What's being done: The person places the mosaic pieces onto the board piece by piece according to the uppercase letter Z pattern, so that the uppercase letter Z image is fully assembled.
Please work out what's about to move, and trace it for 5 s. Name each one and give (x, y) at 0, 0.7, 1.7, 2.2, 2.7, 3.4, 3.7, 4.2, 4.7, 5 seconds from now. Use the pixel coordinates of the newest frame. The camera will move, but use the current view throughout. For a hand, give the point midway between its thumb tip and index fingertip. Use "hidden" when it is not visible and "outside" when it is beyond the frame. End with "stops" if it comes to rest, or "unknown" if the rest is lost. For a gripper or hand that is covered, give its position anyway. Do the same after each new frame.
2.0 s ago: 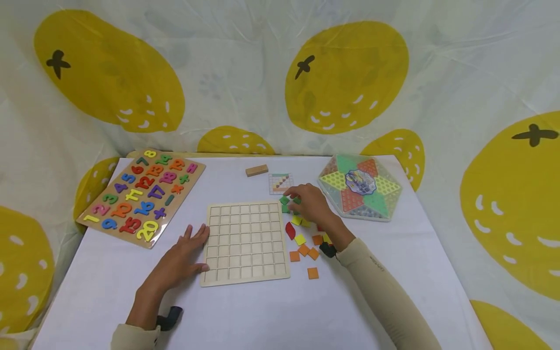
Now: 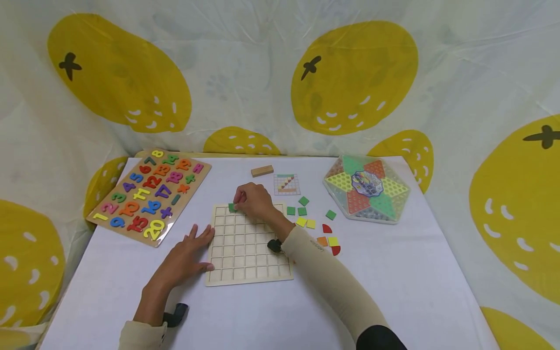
green square tile: (291, 211) (291, 211) (290, 209) (288, 207) (262, 207) (240, 210) stops
right hand: (240, 206) (239, 208) (297, 212) (294, 206) (268, 206) (247, 209) (247, 209) (272, 200) (308, 198) (308, 201)

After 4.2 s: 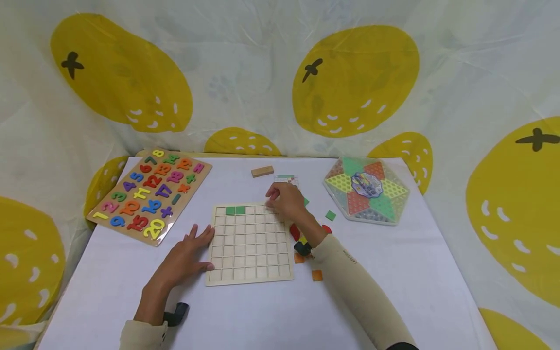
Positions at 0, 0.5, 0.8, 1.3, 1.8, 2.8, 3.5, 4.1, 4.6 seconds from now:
green square tile: (306, 201) (303, 202) (303, 203) (288, 201) (256, 208) (249, 210) stops
green square tile: (302, 212) (302, 212) (302, 212) (302, 212) (302, 212) hidden (302, 213) (284, 209) (261, 209)
right hand: (273, 200) (308, 199) (308, 202) (293, 199) (264, 206) (278, 207) (307, 213) (290, 209) (268, 208)

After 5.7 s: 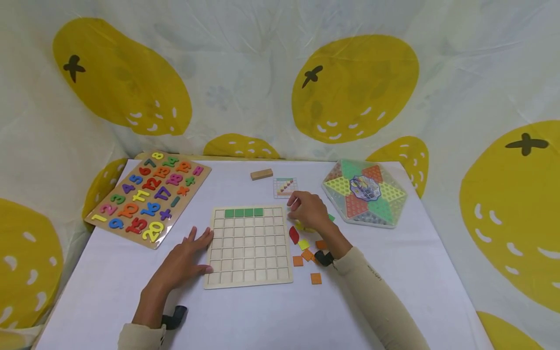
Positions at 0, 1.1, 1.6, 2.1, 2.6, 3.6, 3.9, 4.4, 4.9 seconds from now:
green square tile: (331, 218) (321, 215) (286, 213) (267, 212) stops
red quarter-circle tile: (293, 232) (293, 232) (293, 232) (293, 232) (293, 232) (294, 233) (295, 231) (281, 225) (271, 220)
right hand: (294, 212) (325, 217) (294, 212) (275, 210) (282, 213) (301, 235) (299, 231) (285, 223) (277, 219)

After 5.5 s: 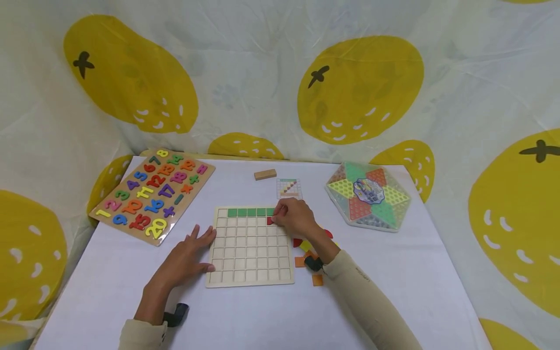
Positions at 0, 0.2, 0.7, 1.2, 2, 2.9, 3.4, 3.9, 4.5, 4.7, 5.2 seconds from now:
red quarter-circle tile: (297, 242) (297, 242) (297, 242) (297, 242) (297, 242) (297, 242) (297, 242) (297, 242) (277, 231) (265, 231) (261, 230)
yellow square tile: (304, 227) (304, 227) (304, 227) (300, 224) (263, 219) stops
right hand: (280, 218) (291, 215) (310, 229) (305, 224) (272, 218) (285, 221) (308, 228) (303, 245) (282, 232) (271, 231) (265, 231)

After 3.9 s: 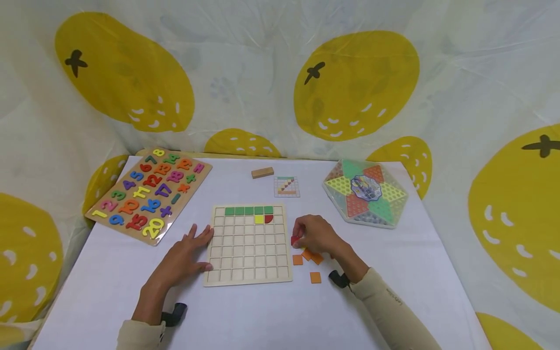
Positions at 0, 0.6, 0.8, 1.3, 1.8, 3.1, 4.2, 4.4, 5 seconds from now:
red quarter-circle tile: (295, 240) (275, 229) (263, 229) stops
yellow square tile: hidden hidden (312, 227) (312, 227) hidden (305, 229) (249, 228) stops
right hand: (300, 243) (280, 230) (268, 229) (262, 229) (277, 223) (310, 229) (256, 228) (255, 230) (272, 230)

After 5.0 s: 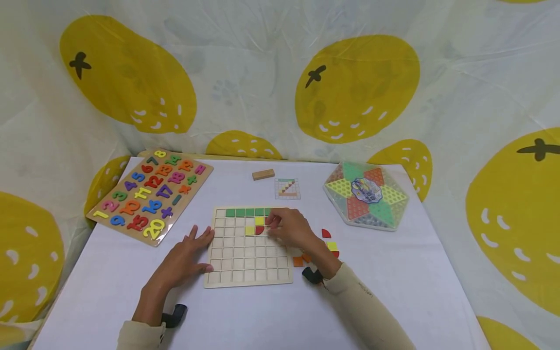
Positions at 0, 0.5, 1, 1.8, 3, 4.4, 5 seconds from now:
red quarter-circle tile: (326, 233) (325, 234) (325, 234) (304, 228) (250, 239) stops
right hand: (272, 231) (306, 231) (330, 232) (311, 230) (256, 239) (308, 245) (303, 243)

